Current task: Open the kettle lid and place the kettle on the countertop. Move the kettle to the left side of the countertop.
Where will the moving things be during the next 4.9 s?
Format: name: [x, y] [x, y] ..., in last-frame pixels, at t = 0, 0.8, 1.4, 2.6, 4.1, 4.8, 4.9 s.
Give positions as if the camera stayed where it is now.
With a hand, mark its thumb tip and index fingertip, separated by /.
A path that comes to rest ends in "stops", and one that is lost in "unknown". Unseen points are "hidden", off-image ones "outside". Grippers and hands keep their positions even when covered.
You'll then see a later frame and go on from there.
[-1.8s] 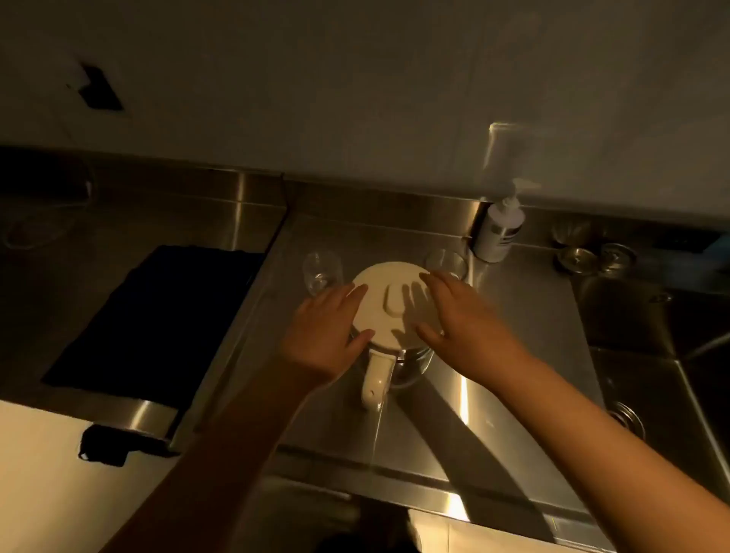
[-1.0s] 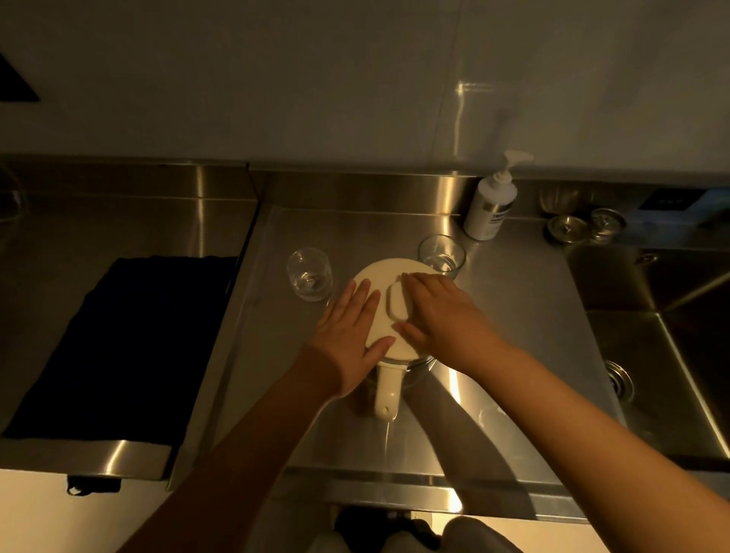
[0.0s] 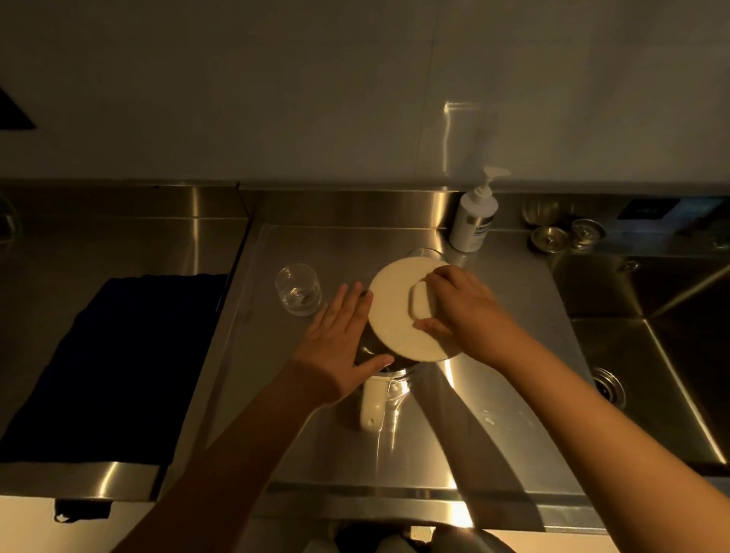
round white kettle lid: [419, 308] [491, 346] [464, 366] stops
small clear drinking glass: [427, 258] [427, 258] [427, 258] [427, 258] [427, 258] [419, 270] [419, 270]
left hand: [390, 354]/[367, 287] [399, 353]/[381, 300] [398, 352]/[380, 301] [384, 394]/[366, 320] [368, 374]/[346, 287] stops
right hand: [414, 322]/[421, 272] [487, 355]/[501, 324] [458, 372]/[471, 340] [407, 372]/[409, 299] [383, 301]/[397, 253] [402, 281]/[408, 245] [403, 285]/[408, 245]

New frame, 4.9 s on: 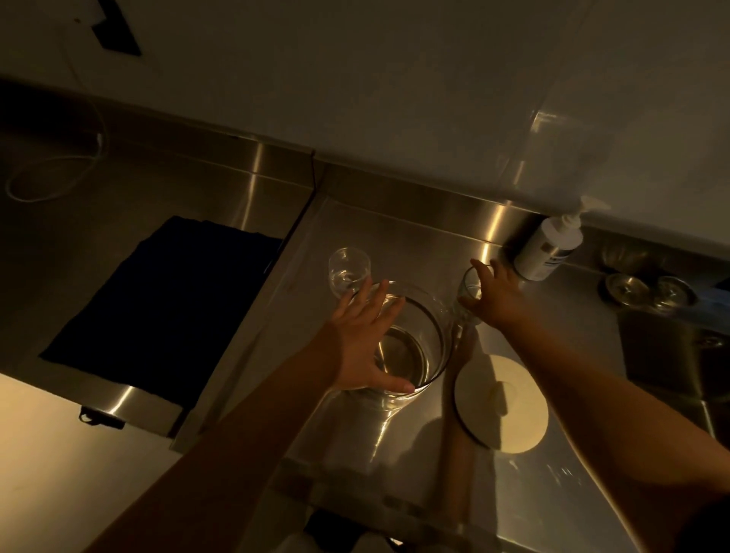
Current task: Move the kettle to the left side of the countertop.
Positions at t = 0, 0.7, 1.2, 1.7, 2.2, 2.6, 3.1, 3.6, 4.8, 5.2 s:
glass kettle with white handle and base: [397, 345] [397, 345] [397, 345] [397, 345] [397, 345] [400, 344] [378, 361] [307, 347] [146, 280] [141, 280]
small clear drinking glass: [478, 287] [495, 316] [480, 362] [464, 377] [462, 379] [465, 376] [454, 384] [366, 373] [164, 302] [166, 307]
left hand: [408, 382]/[402, 290] [410, 385]/[405, 293] [398, 393]/[398, 315] [330, 373]/[383, 334] [324, 364]/[389, 338] [322, 391]/[369, 368] [309, 426]/[344, 401] [230, 438]/[262, 401] [22, 317]/[46, 301] [26, 316]/[40, 299]
right hand: [458, 298]/[474, 258] [472, 331]/[488, 286] [454, 376]/[469, 323] [441, 383]/[461, 329] [438, 383]/[462, 331] [443, 382]/[465, 327] [429, 398]/[446, 340] [344, 390]/[350, 326] [149, 309]/[161, 257] [149, 318]/[159, 268]

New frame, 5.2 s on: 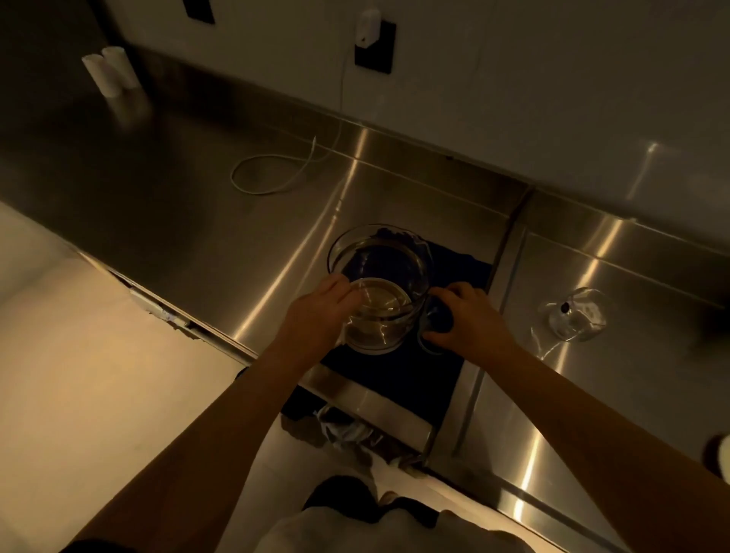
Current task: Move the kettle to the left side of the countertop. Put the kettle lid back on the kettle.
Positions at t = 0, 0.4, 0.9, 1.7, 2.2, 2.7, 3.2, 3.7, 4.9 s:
glass kettle with white handle and base: [379, 288] [370, 281] stops
small clear drinking glass: [438, 324] [435, 326] [427, 341] [430, 330] [419, 328] [420, 325] [425, 323] [430, 319] [433, 310]
left hand: [337, 315]/[358, 302] [317, 302]/[337, 290] [307, 293]/[333, 288] [312, 293]/[336, 288] [311, 293]/[337, 286] [314, 292]/[339, 286] [313, 296]/[340, 286] stops
right hand: [423, 333]/[430, 283] [418, 332]/[435, 283] [404, 349]/[439, 312] [404, 351]/[435, 308] [392, 350]/[422, 308] [398, 344]/[425, 297] [404, 339]/[439, 294] [406, 337]/[445, 295] [417, 317]/[434, 292]

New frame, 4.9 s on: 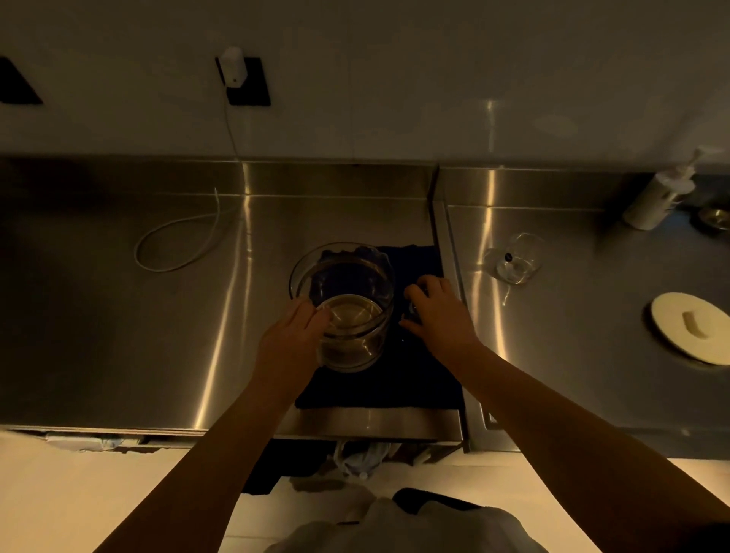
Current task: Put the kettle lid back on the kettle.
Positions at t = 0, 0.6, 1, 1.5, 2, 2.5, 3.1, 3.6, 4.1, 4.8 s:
glass kettle with white handle and base: [344, 306] [346, 304] [347, 301] [346, 300] [345, 301] [345, 303] [347, 307] [336, 310] [338, 309] [357, 317]
small clear drinking glass: [415, 308] [414, 301] [409, 268] [399, 253] [408, 254] stops
left hand: [301, 350]/[324, 322] [302, 349]/[325, 314] [303, 342]/[325, 310] [313, 338]/[325, 311] [313, 328]/[326, 308] [306, 358]/[313, 312] [319, 312]/[329, 291] [317, 304]/[334, 281] [330, 288]/[342, 248] [337, 305]/[340, 262]
right hand: [404, 320]/[408, 291] [411, 319]/[400, 290] [401, 286]/[393, 258] [392, 267]/[387, 243] [328, 283]/[319, 228] [334, 350]/[323, 291] [354, 337]/[344, 284] [347, 330]/[343, 266] [342, 321]/[328, 262] [380, 316]/[373, 257]

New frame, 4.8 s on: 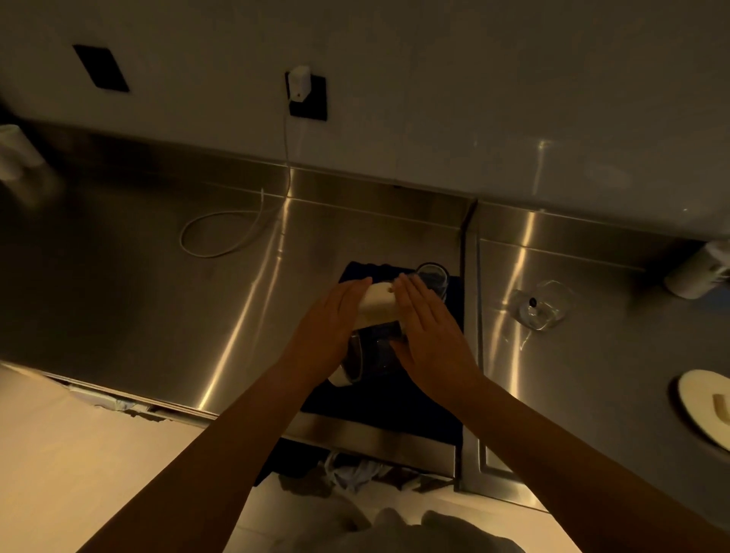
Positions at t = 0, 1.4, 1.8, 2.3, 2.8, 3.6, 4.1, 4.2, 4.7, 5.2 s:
glass kettle with white handle and base: [372, 336] [378, 337] [388, 339] [388, 340] [392, 342] [395, 335] [388, 323] stops
left hand: [355, 321]/[364, 281] [373, 291]/[392, 256] [394, 298]/[383, 249] [426, 338]/[411, 275] [407, 350]/[392, 279] [417, 365]/[418, 306] [404, 357]/[411, 303] [404, 356]/[411, 302] [414, 340]/[404, 284] [413, 329]/[405, 275]
right hand: [393, 339]/[397, 282] [403, 327]/[391, 273] [413, 338]/[404, 276] [407, 322]/[397, 281] [400, 337]/[394, 286] [412, 355]/[411, 321] [404, 351]/[408, 325] [405, 349]/[407, 325] [405, 342]/[412, 291] [404, 338]/[417, 281]

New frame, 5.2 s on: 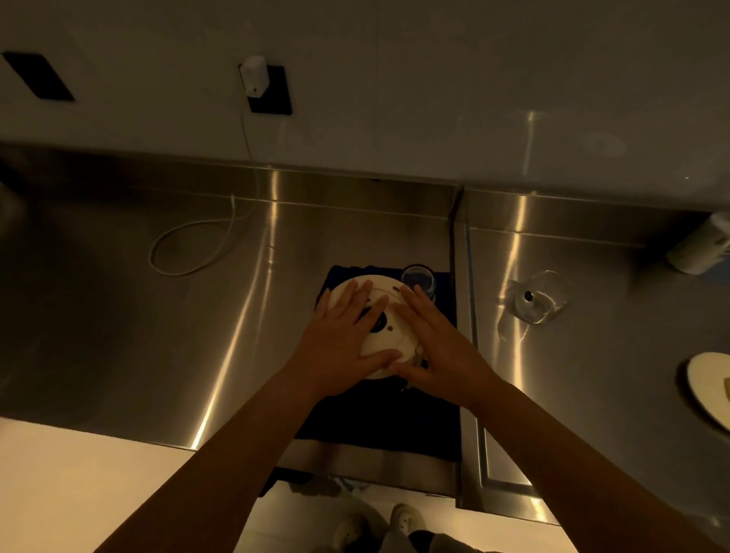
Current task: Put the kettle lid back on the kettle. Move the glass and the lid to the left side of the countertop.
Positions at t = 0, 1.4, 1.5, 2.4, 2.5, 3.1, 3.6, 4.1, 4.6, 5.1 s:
round white kettle lid: [719, 390] [719, 390] [719, 390] [729, 398] [729, 399] [726, 397] [669, 375] [587, 410] [466, 518] [259, 488]
small clear drinking glass: [540, 298] [540, 298] [540, 298] [594, 326] [593, 327] [592, 341] [577, 349] [527, 427] outside outside
left hand: [396, 350]/[384, 288] [576, 311]/[574, 276] [571, 302]/[569, 274] [615, 343]/[619, 296] [612, 347]/[617, 299] [615, 361]/[618, 314] [603, 373]/[600, 324] [559, 458]/[551, 394] outside/[397, 535] outside/[122, 526]
right hand: [386, 363]/[397, 295] [701, 379]/[705, 343] [707, 386]/[712, 350] [722, 415]/outside [721, 415]/[729, 368] [720, 416]/[729, 373] [678, 405]/[676, 352] [593, 457]/[581, 384] outside/[445, 504] [230, 539]/[214, 482]

